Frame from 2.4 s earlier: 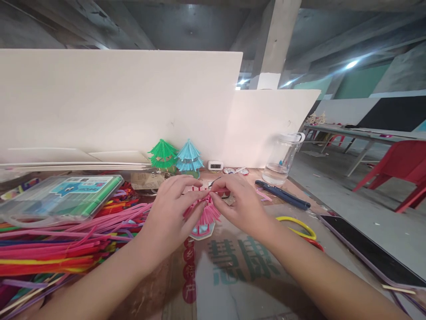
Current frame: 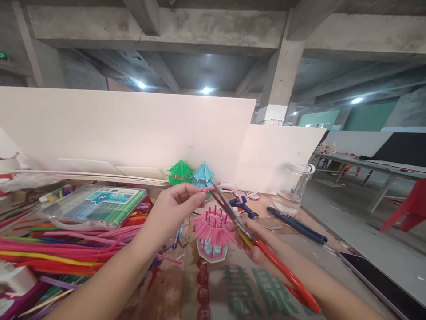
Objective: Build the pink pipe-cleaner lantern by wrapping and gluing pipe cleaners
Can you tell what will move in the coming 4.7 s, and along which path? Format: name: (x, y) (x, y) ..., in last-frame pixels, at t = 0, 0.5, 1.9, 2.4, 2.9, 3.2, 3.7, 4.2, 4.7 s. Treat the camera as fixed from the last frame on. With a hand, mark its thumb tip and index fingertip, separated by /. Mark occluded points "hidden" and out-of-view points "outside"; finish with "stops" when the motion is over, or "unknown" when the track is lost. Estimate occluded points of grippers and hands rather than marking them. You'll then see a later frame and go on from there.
long pink pipe cleaner: (224, 188) (244, 216) (248, 215) stops
short pink pipe-cleaner piece: hidden hidden hidden hidden (131, 265) (190, 189) (204, 195) (210, 205) (217, 211)
red and yellow scissors: (253, 242) (256, 246) hidden hidden (267, 247) stops
blue hot glue gun: (240, 204) (240, 204) (240, 204) (240, 204) (240, 204) (237, 202) (249, 191) (249, 188) (243, 182)
left hand: (208, 194)/(203, 200) (221, 217)/(221, 223) unknown
right hand: (251, 249)/(224, 227) (254, 255)/(233, 245) unknown

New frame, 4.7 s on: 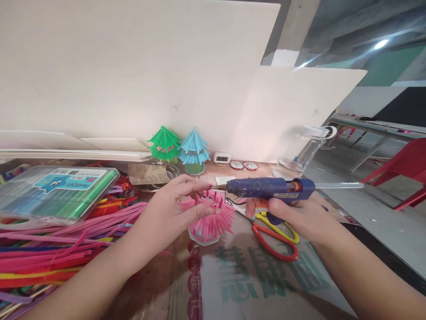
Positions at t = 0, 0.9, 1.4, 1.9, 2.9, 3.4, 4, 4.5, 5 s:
blue hot glue gun: (272, 190) hidden hidden (269, 204) (269, 202) (274, 195) (270, 196) stops
left hand: (213, 202)/(214, 188) (163, 169)/(158, 186) (196, 193)/(200, 192) (200, 200)/(204, 202) stops

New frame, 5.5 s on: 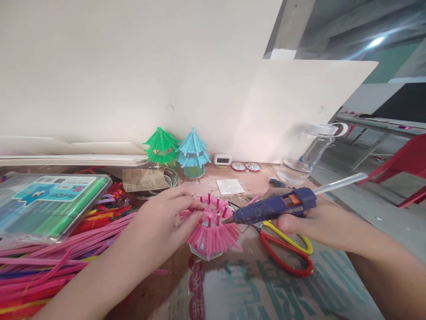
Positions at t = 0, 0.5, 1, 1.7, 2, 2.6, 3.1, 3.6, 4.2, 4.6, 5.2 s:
blue hot glue gun: (278, 207) (247, 167) (240, 175) (245, 178) (251, 180) stops
left hand: (200, 209)/(205, 214) (182, 197)/(193, 195) (188, 199)/(187, 201) (202, 209)/(202, 214) (206, 211)/(207, 214) (204, 211)/(206, 214) (203, 210)/(205, 214) (202, 209)/(203, 213) (203, 211)/(206, 208) (211, 216)/(212, 211) (211, 214)/(211, 214)
right hand: (276, 217)/(267, 219) (244, 175)/(244, 175) (245, 184)/(247, 181) (212, 211)/(209, 213) (217, 211)/(216, 215) (221, 208)/(220, 216) (219, 211)/(214, 218) (222, 205)/(212, 207) (220, 224)/(215, 221) (217, 222)/(206, 220) (215, 219)/(208, 221)

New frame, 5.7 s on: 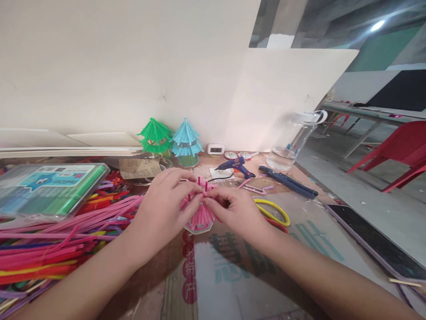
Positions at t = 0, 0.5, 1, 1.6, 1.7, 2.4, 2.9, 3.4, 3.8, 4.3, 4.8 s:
short pink pipe-cleaner piece: (202, 196) (200, 195) (193, 193) (196, 194) (196, 194) (197, 194) (197, 194) (199, 195) stops
left hand: (199, 193)/(201, 193) (194, 193)/(197, 177) (192, 200)/(201, 188) (196, 198)/(202, 195) (197, 198)/(202, 196) (198, 200)/(206, 195) (198, 200)/(205, 197) (200, 200)/(205, 197) (199, 200)/(206, 196) (200, 197)/(202, 187) (197, 193)/(203, 190)
right hand: (205, 198)/(198, 202) (211, 196)/(209, 205) (202, 190)/(190, 195) (208, 192)/(194, 197) (208, 192)/(194, 197) (208, 192)/(194, 198) (208, 193)/(192, 198) (219, 187)/(203, 193) (217, 190)/(198, 198) (212, 195)/(208, 199) (205, 199)/(205, 212)

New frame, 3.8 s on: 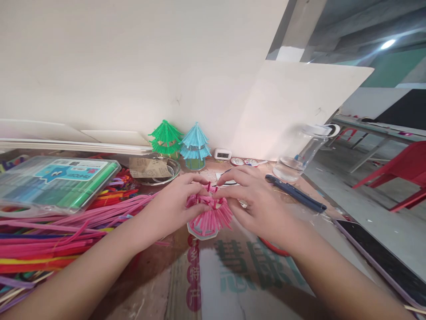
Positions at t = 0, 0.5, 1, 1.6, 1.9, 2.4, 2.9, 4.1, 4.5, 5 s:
left hand: (210, 203)/(216, 201) (211, 201)/(213, 191) (208, 196)/(214, 194) (209, 196)/(213, 197) (209, 198)/(217, 200) (204, 189)/(208, 180) (192, 175)/(183, 180) (153, 211)/(152, 221) (151, 205)/(149, 215) (159, 216)/(157, 224)
right hand: (229, 195)/(210, 201) (223, 200)/(219, 203) (215, 203)/(214, 216) (215, 204)/(221, 218) (215, 204)/(217, 218) (216, 205)/(217, 216) (247, 173)/(248, 185) (220, 238)/(224, 250) (224, 232)/(220, 238) (223, 235)/(224, 244)

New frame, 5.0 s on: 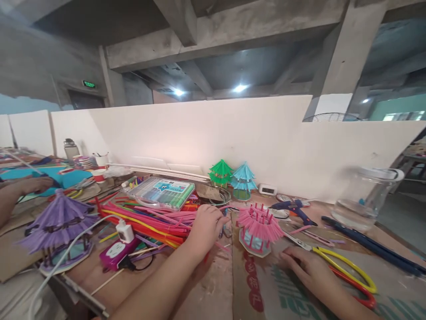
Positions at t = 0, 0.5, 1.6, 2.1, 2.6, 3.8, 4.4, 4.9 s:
long pink pipe cleaner: (300, 229) (300, 229) (300, 229) (300, 229) (277, 228) (275, 209) (268, 217) (257, 218)
left hand: (226, 221)/(225, 226) (226, 222)/(227, 229) (245, 243)/(247, 243) (245, 243)/(242, 250) (245, 236)/(241, 239) (246, 243)/(246, 250) (246, 245)/(249, 249) (245, 244)/(249, 250)
right hand: (281, 253)/(281, 266) (280, 253)/(280, 265) (267, 245)/(269, 253) (351, 189)/(350, 202) (283, 241)/(272, 221) (292, 215)/(281, 213) (283, 221)/(268, 218) (280, 222)/(264, 221)

